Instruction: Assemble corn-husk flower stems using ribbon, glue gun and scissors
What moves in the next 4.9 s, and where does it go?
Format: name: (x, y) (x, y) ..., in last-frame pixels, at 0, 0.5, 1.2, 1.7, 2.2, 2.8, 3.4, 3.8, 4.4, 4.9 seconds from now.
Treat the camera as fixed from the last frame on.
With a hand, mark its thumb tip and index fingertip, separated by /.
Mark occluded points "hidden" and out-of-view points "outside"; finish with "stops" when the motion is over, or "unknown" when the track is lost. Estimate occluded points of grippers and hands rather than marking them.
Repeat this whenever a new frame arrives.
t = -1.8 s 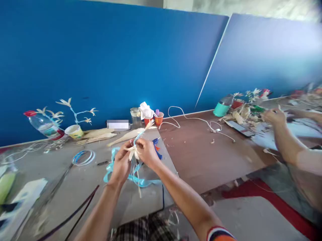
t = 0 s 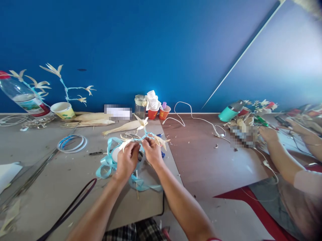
corn-husk flower stem with blue wrapped branches: (141, 139) (139, 139) (141, 139) (138, 141) (133, 142) (135, 140) (132, 140) stops
left hand: (139, 146)/(139, 147) (138, 148)/(139, 153) (139, 144)/(138, 147) (139, 144)/(139, 146) (133, 140)/(133, 140) (135, 142)/(135, 141) (131, 139)/(129, 143) (133, 140)/(129, 146) (131, 139)/(130, 139) (131, 139)/(131, 137)
right hand: (143, 140)/(143, 144) (140, 142)/(141, 146) (140, 141)/(139, 145) (138, 144)/(139, 149) (135, 147)/(135, 150) (138, 147)/(136, 151) (133, 151)/(132, 155) stops

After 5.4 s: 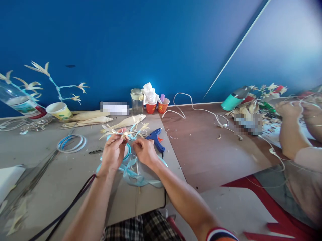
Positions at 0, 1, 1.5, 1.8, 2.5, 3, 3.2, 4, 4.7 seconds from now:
corn-husk flower stem with blue wrapped branches: (131, 137) (128, 140) (127, 139) (126, 140) (135, 134) (141, 132) (142, 132) (142, 131) (135, 134)
left hand: (126, 137)/(122, 135) (124, 137)/(122, 135) (119, 133)/(120, 134) (121, 134)/(120, 133) (130, 137)/(132, 140) (141, 144)/(140, 141) (139, 142)/(141, 143) (140, 138)/(141, 138) (138, 138)/(134, 139)
right hand: (135, 145)/(133, 149) (130, 149)/(132, 152) (130, 148)/(131, 152) (130, 149)/(130, 152) (139, 140)/(138, 144) (143, 137)/(141, 140) (143, 136)/(141, 140) (141, 136)/(140, 140) (136, 141)/(138, 148)

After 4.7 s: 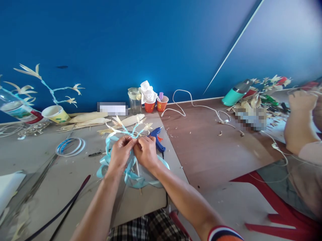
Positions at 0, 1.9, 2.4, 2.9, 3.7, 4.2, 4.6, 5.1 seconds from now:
corn-husk flower stem with blue wrapped branches: (133, 136) (133, 137) (131, 136) (125, 135) (125, 136) (129, 135) (128, 135) (123, 135)
left hand: (137, 140)/(133, 141) (135, 141)/(132, 142) (129, 140)/(130, 144) (127, 136)/(128, 140) (129, 139)/(128, 143) (131, 139)/(132, 142) (132, 141)/(130, 143) (128, 138)/(129, 141)
right hand: (135, 143)/(138, 150) (132, 147)/(135, 152) (131, 148)/(132, 150) (128, 144)/(130, 147) (127, 145)/(130, 148) stops

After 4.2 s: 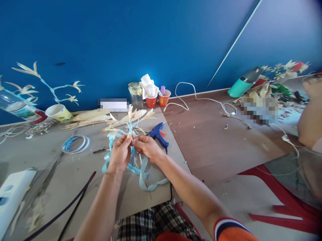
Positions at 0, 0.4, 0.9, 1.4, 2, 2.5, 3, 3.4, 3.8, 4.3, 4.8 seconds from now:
corn-husk flower stem with blue wrapped branches: (130, 131) (130, 132) (125, 132) (128, 132) (125, 135) (121, 135) (128, 133) (130, 130) (132, 130) (128, 131) (129, 129)
left hand: (133, 135)/(134, 138) (134, 137)/(132, 139) (130, 134)/(131, 138) (127, 133)/(128, 138) (124, 132)/(126, 136) (122, 134)/(119, 139) (125, 133)/(130, 137) (133, 137)/(135, 138) (134, 137)/(135, 138) (132, 137)/(133, 139) (128, 136)/(128, 138)
right hand: (130, 142)/(134, 145) (132, 142)/(133, 147) (130, 142)/(133, 147) (129, 142)/(133, 147) (124, 149)/(132, 154) (122, 151)/(128, 156) (127, 145)/(133, 150) (130, 142)/(134, 148) (131, 140)/(135, 147) (131, 141)/(136, 146) (135, 136)/(136, 142)

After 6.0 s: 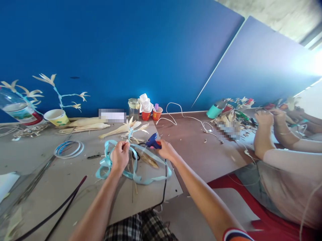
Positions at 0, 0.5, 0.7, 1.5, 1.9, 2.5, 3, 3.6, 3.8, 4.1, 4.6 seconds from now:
blue hot glue gun: (163, 134) (174, 128) (156, 141) (142, 147) (141, 147) (139, 151) stops

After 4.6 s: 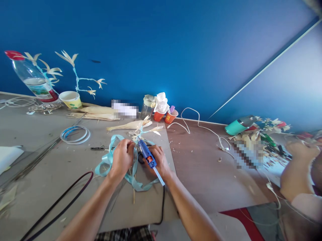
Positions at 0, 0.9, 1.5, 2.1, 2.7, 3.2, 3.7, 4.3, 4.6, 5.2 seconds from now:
blue hot glue gun: (147, 154) (151, 153) (152, 155) (150, 157) (153, 154) (153, 156) (150, 157) (146, 159) (152, 156) (160, 148)
right hand: (145, 159)/(146, 153) (147, 159)/(149, 153) (147, 161)/(149, 155) (147, 161)/(149, 157) (149, 160)/(152, 157) (148, 161)/(151, 159) (147, 161)/(150, 158) (147, 165)/(148, 160) (149, 161)/(150, 157) (156, 153)/(159, 149)

